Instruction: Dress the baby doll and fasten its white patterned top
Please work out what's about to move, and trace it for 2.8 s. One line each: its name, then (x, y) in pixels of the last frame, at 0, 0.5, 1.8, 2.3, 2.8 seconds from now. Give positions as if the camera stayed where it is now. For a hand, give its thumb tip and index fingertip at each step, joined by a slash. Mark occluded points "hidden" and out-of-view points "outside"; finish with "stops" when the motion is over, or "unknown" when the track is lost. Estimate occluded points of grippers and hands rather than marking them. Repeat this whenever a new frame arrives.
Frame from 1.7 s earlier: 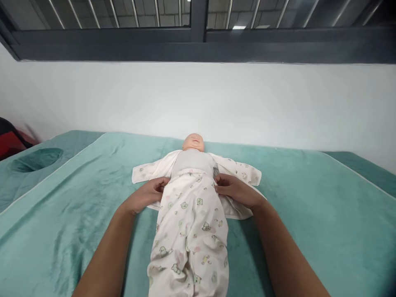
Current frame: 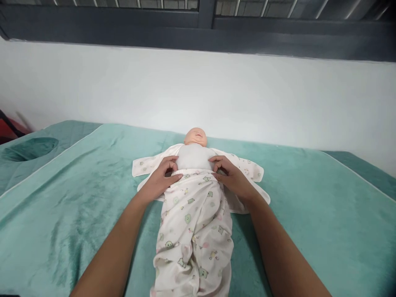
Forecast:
white patterned baby pants: (194, 224) (196, 210) (198, 206) (196, 207) (194, 206)
left hand: (182, 175)/(176, 175) (178, 152)/(175, 154) (174, 177)/(181, 172) (174, 176)/(181, 167) (180, 167)/(181, 161)
right hand: (213, 174)/(215, 175) (202, 150)/(204, 152) (216, 169)/(214, 171) (216, 172)/(218, 173) (215, 168)/(221, 168)

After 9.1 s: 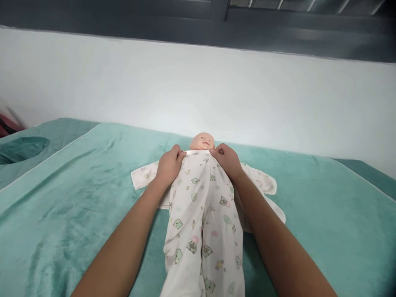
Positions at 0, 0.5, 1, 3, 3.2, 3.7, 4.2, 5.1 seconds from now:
white patterned baby pants: (202, 214) (202, 229) (201, 251) (201, 279) (205, 250) (206, 248) (206, 246) (210, 250)
white patterned baby top: (254, 179) (254, 179) (254, 179) (254, 179) (254, 179) (256, 201) (259, 202) (260, 205)
left hand: (185, 153)/(180, 159) (177, 162)/(183, 156) outside (161, 227)/(169, 213) (177, 213)/(187, 203) unknown
right hand: (211, 151)/(216, 156) (224, 168)/(223, 165) outside outside (229, 237)/(214, 222) (215, 226)/(209, 222) (222, 225)/(215, 226) (220, 251)/(210, 224)

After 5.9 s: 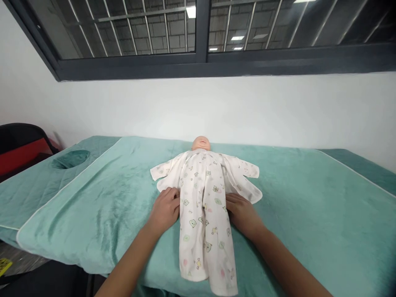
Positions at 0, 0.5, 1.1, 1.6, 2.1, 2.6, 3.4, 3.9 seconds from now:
white patterned baby top: (233, 175) (231, 176) (231, 173) (211, 171) (204, 173) stops
left hand: (177, 201)/(180, 208) (165, 187)/(170, 185) (170, 171)/(169, 169) (187, 174)/(189, 173) (201, 151)/(200, 146) (204, 148)/(204, 151) (206, 146)/(204, 146) (203, 148)/(203, 146)
right hand: (227, 207)/(213, 207) (246, 198)/(240, 190) (236, 166)/(233, 166) (223, 190)/(219, 193) unknown

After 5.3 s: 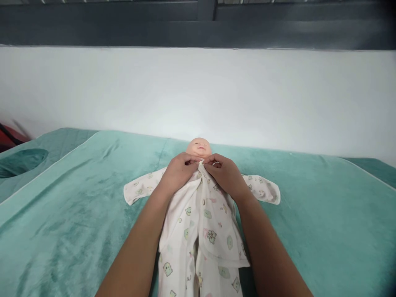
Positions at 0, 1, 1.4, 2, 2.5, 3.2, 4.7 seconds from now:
white patterned baby top: (201, 210) (200, 212) (200, 212) (200, 213) (200, 213) (199, 213) (198, 218)
left hand: (198, 163)/(204, 162) (202, 176)/(200, 182) (204, 171)/(201, 175) (203, 174)/(201, 178) (204, 177)/(200, 180) (201, 177)/(199, 171) (206, 204)/(202, 208)
right hand: (207, 166)/(205, 166) (203, 174)/(208, 184) (203, 171)/(207, 179) (203, 180)/(204, 178) (199, 181)/(205, 176) (202, 174)/(203, 173) (203, 195)/(215, 213)

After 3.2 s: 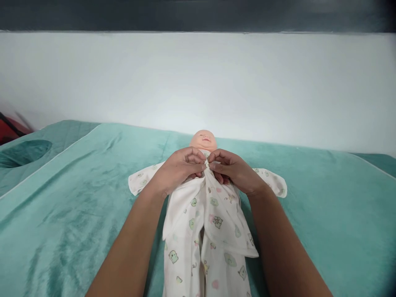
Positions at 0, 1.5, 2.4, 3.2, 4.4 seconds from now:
left hand: (208, 167)/(206, 162) (216, 193)/(211, 196) (219, 186)/(205, 183) (203, 195)/(203, 186) (212, 197)/(210, 189)
right hand: (209, 164)/(210, 164) (212, 184)/(224, 202) (210, 197)/(218, 190) (211, 197)/(219, 188) (212, 191)/(214, 187)

